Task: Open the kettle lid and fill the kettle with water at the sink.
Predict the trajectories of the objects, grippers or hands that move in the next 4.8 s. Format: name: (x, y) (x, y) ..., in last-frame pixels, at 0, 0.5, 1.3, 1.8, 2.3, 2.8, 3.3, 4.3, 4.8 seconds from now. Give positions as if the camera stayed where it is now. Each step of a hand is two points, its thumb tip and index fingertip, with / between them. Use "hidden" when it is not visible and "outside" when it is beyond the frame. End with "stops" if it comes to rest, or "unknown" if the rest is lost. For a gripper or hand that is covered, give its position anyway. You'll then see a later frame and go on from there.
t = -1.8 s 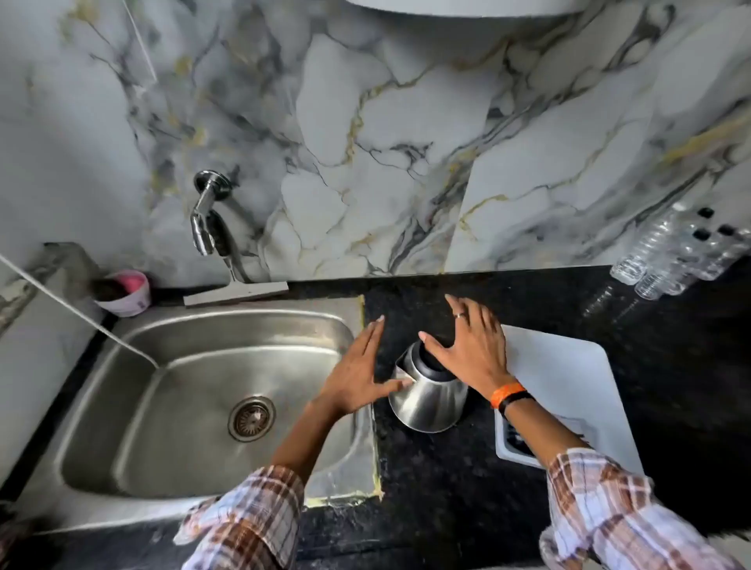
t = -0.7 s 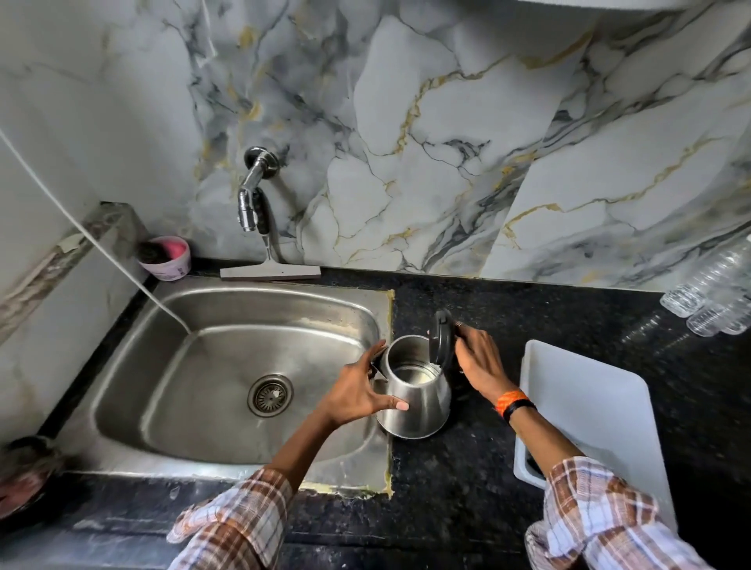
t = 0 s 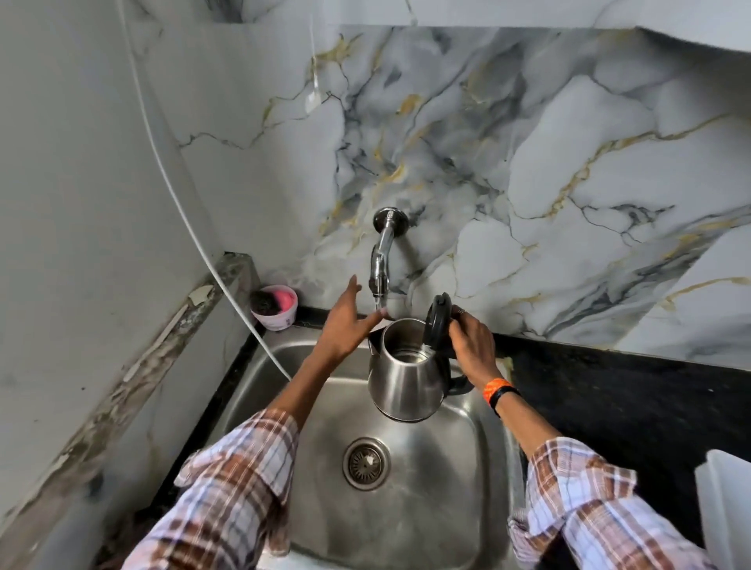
steel kettle with black hinged lid: (408, 373) (388, 350) (383, 357) (383, 359) (384, 356) (382, 356) (382, 356) (387, 361) (385, 363)
left hand: (387, 309)/(353, 277) (392, 281)/(389, 273) (377, 326)/(378, 307) (380, 371)/(376, 317) (382, 363)/(379, 309) (380, 363)/(379, 311) (379, 365)/(379, 312) (373, 294)/(376, 282) (379, 293)/(381, 287)
right hand: (451, 320)/(444, 328) (426, 302)/(425, 315) (420, 305)/(419, 317) (420, 307)/(422, 319) (423, 304)/(423, 315) (421, 301)/(423, 316) (419, 303)/(422, 315) (418, 304)/(422, 319) (415, 308)/(421, 324)

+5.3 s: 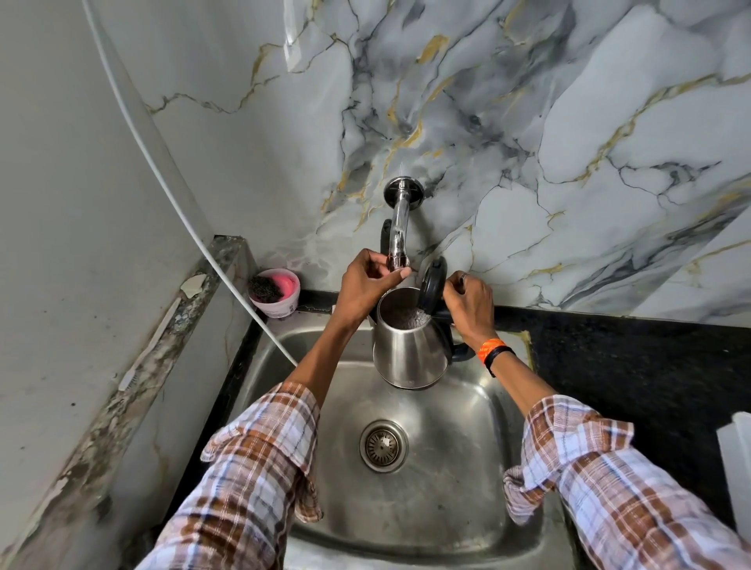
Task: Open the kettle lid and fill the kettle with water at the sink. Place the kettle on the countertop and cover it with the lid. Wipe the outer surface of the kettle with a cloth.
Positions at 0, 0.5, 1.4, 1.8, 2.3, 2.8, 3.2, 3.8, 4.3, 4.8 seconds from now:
steel kettle with black hinged lid: (411, 342) (441, 359) (678, 474) (693, 486) (698, 489) (697, 479) (697, 479) (697, 479) (704, 475) (698, 469)
checkered cloth: hidden outside outside outside outside outside outside (702, 531) (657, 501) (694, 501)
left hand: (409, 272)/(389, 268) (426, 342)/(415, 318) (713, 515)/(645, 427) (744, 529)/(654, 431) (744, 516)/(657, 430) outside outside outside/(709, 529) outside/(674, 483) (697, 506)/(649, 465)
right hand: (444, 280)/(451, 299) (484, 292)/(492, 317) outside/(750, 425) (731, 440)/outside (719, 455)/(731, 429) outside outside (746, 549)/(747, 523) (750, 424)/(721, 426) outside/(721, 424)

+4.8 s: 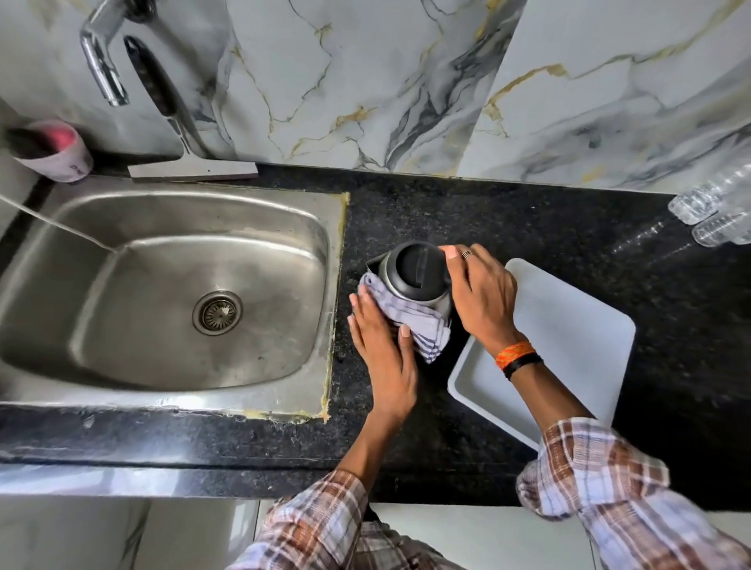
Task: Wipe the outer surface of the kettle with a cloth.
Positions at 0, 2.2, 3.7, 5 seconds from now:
steel kettle with black hinged lid: (415, 291) (401, 302) (415, 303) (415, 303)
checkered cloth: (411, 319) (373, 287) (404, 352) (557, 423)
left hand: (401, 319)/(363, 288) (386, 253)/(399, 254) (389, 358)/(367, 330) (496, 375)/(509, 321)
right hand: (456, 249)/(446, 252) (401, 293)/(407, 243) (429, 369)/(429, 343) (500, 350)/(547, 312)

